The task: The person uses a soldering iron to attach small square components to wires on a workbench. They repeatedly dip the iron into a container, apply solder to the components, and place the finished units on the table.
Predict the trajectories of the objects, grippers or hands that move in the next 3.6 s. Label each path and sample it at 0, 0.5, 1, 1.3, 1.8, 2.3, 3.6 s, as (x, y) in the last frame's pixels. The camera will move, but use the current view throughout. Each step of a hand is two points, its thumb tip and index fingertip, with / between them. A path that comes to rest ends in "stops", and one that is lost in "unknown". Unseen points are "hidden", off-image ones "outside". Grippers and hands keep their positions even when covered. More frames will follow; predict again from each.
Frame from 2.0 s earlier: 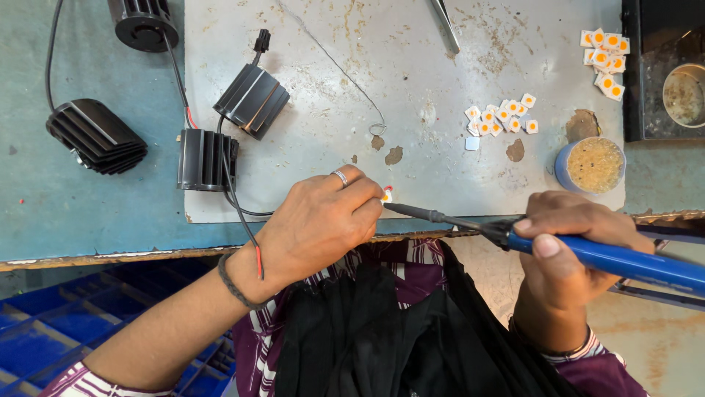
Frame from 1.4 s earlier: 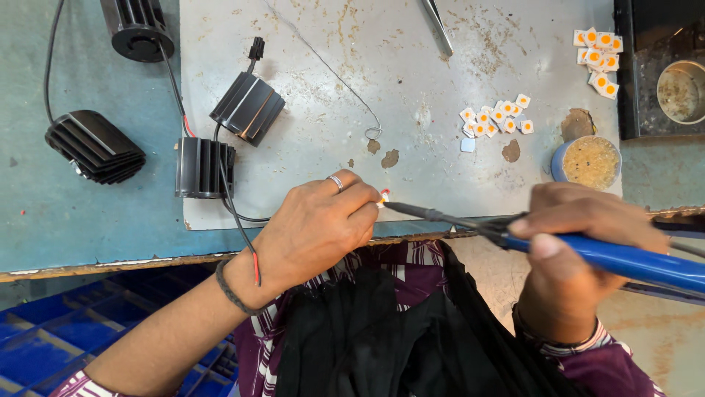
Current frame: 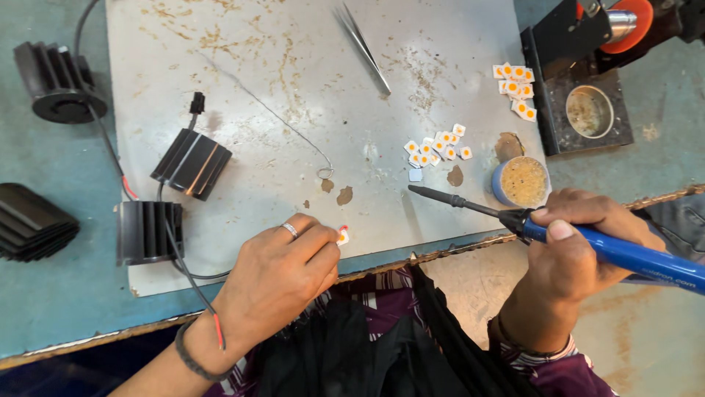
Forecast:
blue-handled soldering iron: (556, 233) (551, 231) (542, 243) (549, 227) (538, 237) (485, 252) (478, 256)
left hand: (331, 262)/(327, 258) (332, 256)/(328, 255) (329, 256)/(323, 257) (327, 256)/(321, 257) (323, 260)/(319, 257) (321, 257)/(316, 256) (318, 257)/(311, 258)
right hand: (561, 228)/(553, 215) (560, 225)/(546, 218) (570, 240)/(566, 230) (568, 223)/(564, 213) (571, 233)/(552, 230) (475, 252)/(465, 236) (467, 257)/(459, 242)

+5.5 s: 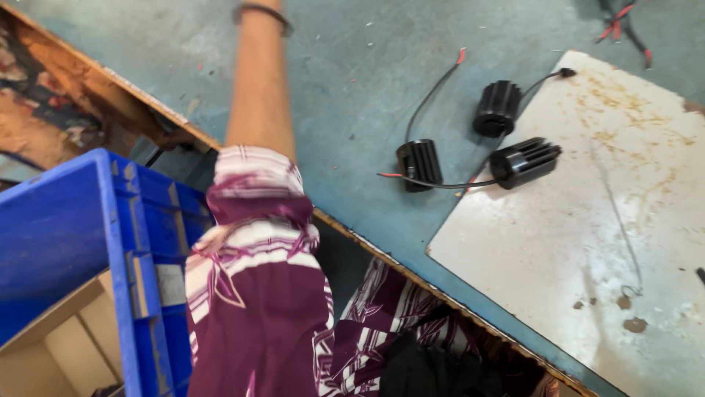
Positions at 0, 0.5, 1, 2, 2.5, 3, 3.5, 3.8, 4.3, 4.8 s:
black finned heat sink with cable: (524, 162) (524, 162) (524, 162) outside outside (665, 325) (672, 292) (668, 288) (672, 290) (677, 293)
left hand: (337, 16)/(340, 20) (526, 297)/(531, 295) outside (538, 219)/(541, 203) (622, 342)/(641, 332) (660, 384)/(651, 379) (658, 379)/(647, 373) (662, 383)/(652, 374) (668, 385)/(656, 375) (660, 378)/(654, 369)

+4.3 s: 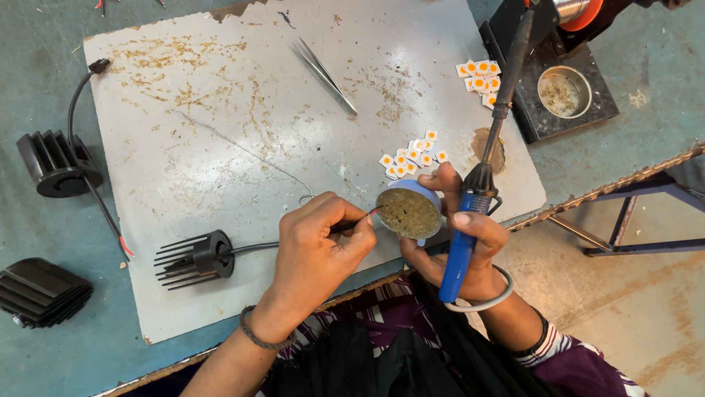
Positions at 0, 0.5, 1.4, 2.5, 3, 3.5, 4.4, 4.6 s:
blue-handled soldering iron: (483, 174) (492, 166) (477, 177) (552, 171) (604, 158) (424, 144) (375, 198) (366, 207)
small blue tub of flux: (409, 211) (415, 207) (399, 219) (453, 202) (511, 162) stops
black finned heat sink with cable: (196, 259) (195, 263) (192, 264) (195, 273) (169, 294) (156, 286) (146, 285) (150, 287)
small square LED chip: (398, 186) (398, 186) (398, 186) (398, 186) (398, 186) (381, 210) (352, 251) (345, 262)
left hand: (369, 222)/(359, 223) (362, 222)/(356, 221) (362, 209)/(348, 218) (358, 215)/(349, 222) (345, 271)/(336, 267) (320, 301)/(314, 296) (333, 294)/(324, 292) (335, 295)/(326, 292)
right hand: (398, 234)/(454, 222) (405, 229)/(463, 214) (393, 246)/(451, 225) (442, 230)/(521, 211) (489, 200)/(568, 174) (391, 209)/(405, 176) (365, 249)/(365, 231) (361, 257)/(355, 243)

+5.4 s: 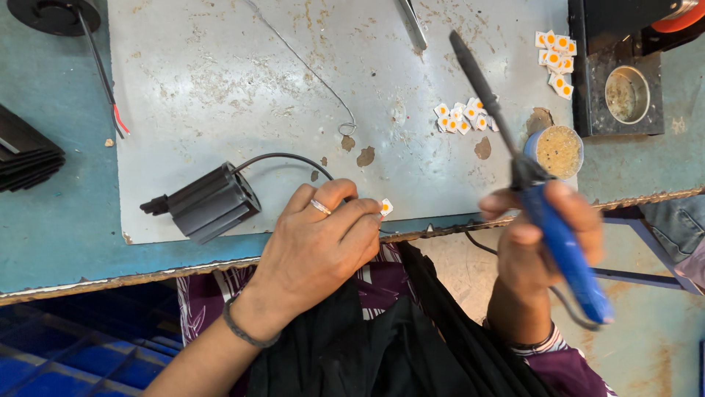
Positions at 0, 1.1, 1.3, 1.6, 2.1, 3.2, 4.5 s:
blue-handled soldering iron: (530, 176) (545, 233) (549, 236) (548, 234) (553, 233) (550, 228) (545, 230)
right hand: (528, 233)/(557, 190) (569, 238)/(550, 228) (581, 239)/(564, 225) (565, 236)/(549, 226) (583, 238)/(566, 227) (585, 232)/(567, 222) (577, 233)/(560, 222)

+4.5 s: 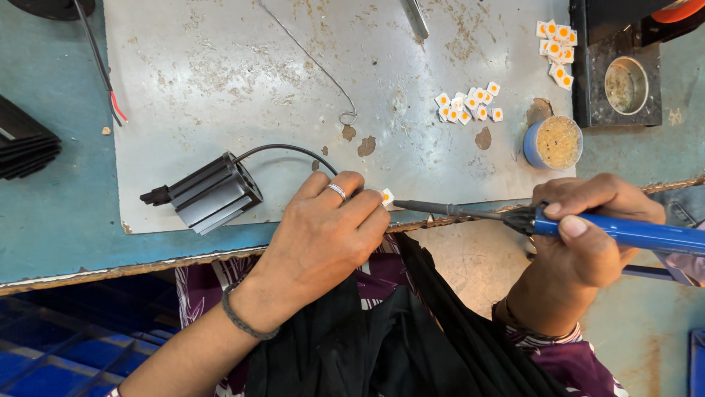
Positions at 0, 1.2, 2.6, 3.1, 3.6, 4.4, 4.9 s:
blue-handled soldering iron: (549, 223) (544, 223) (422, 161) (422, 163) (422, 163) (429, 156) (422, 163)
left hand: (375, 225)/(374, 216) (376, 227)/(372, 218) (374, 237)/(379, 221) (374, 234)/(378, 222) (374, 230)/(374, 221) (367, 213)/(376, 201) (374, 208)/(383, 197)
right hand: (582, 226)/(564, 215) (563, 224)/(551, 211) (412, 202)/(420, 197) (404, 205)/(423, 199) (398, 210)/(423, 199) (393, 212)/(422, 192) (390, 215)/(420, 196)

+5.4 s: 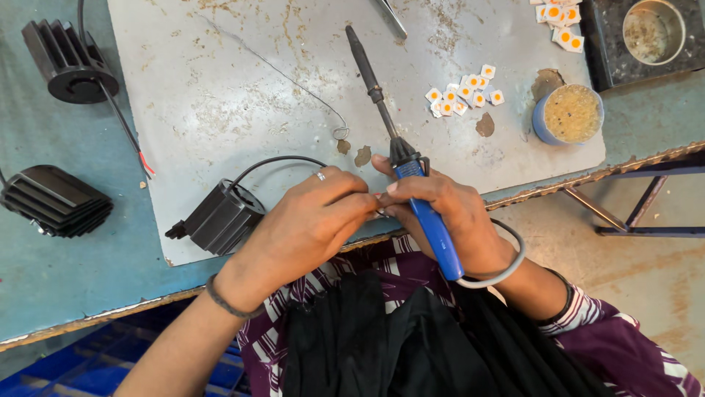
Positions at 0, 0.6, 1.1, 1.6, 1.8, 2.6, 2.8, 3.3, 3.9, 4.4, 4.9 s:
blue-handled soldering iron: (404, 154) (405, 148) (402, 152) (404, 151) (407, 159) (406, 155) (409, 156) (528, 155) (551, 213) (528, 217) (524, 220)
black finned heat sink with cable: (224, 217) (226, 220) (232, 216) (240, 211) (238, 213) (241, 212) (243, 211) (241, 213) stops
left hand: (366, 220)/(373, 207) (369, 225)/(377, 213) (374, 229)/(373, 219) (383, 234)/(381, 221) (383, 237)/(381, 223) (377, 234)/(378, 223) (371, 236)/(375, 222) (367, 234)/(369, 223) (365, 233)/(368, 223) (358, 235)/(367, 222) (356, 237)/(364, 222)
right hand: (387, 206)/(398, 186) (390, 205)/(400, 177) (397, 203)/(397, 183) (399, 204)/(403, 183) (399, 207)/(407, 192) (393, 207)/(407, 188) (394, 208)/(410, 189) (533, 213)/(541, 172) (586, 207)/(575, 200) (525, 213)/(519, 205) (508, 216)/(507, 209)

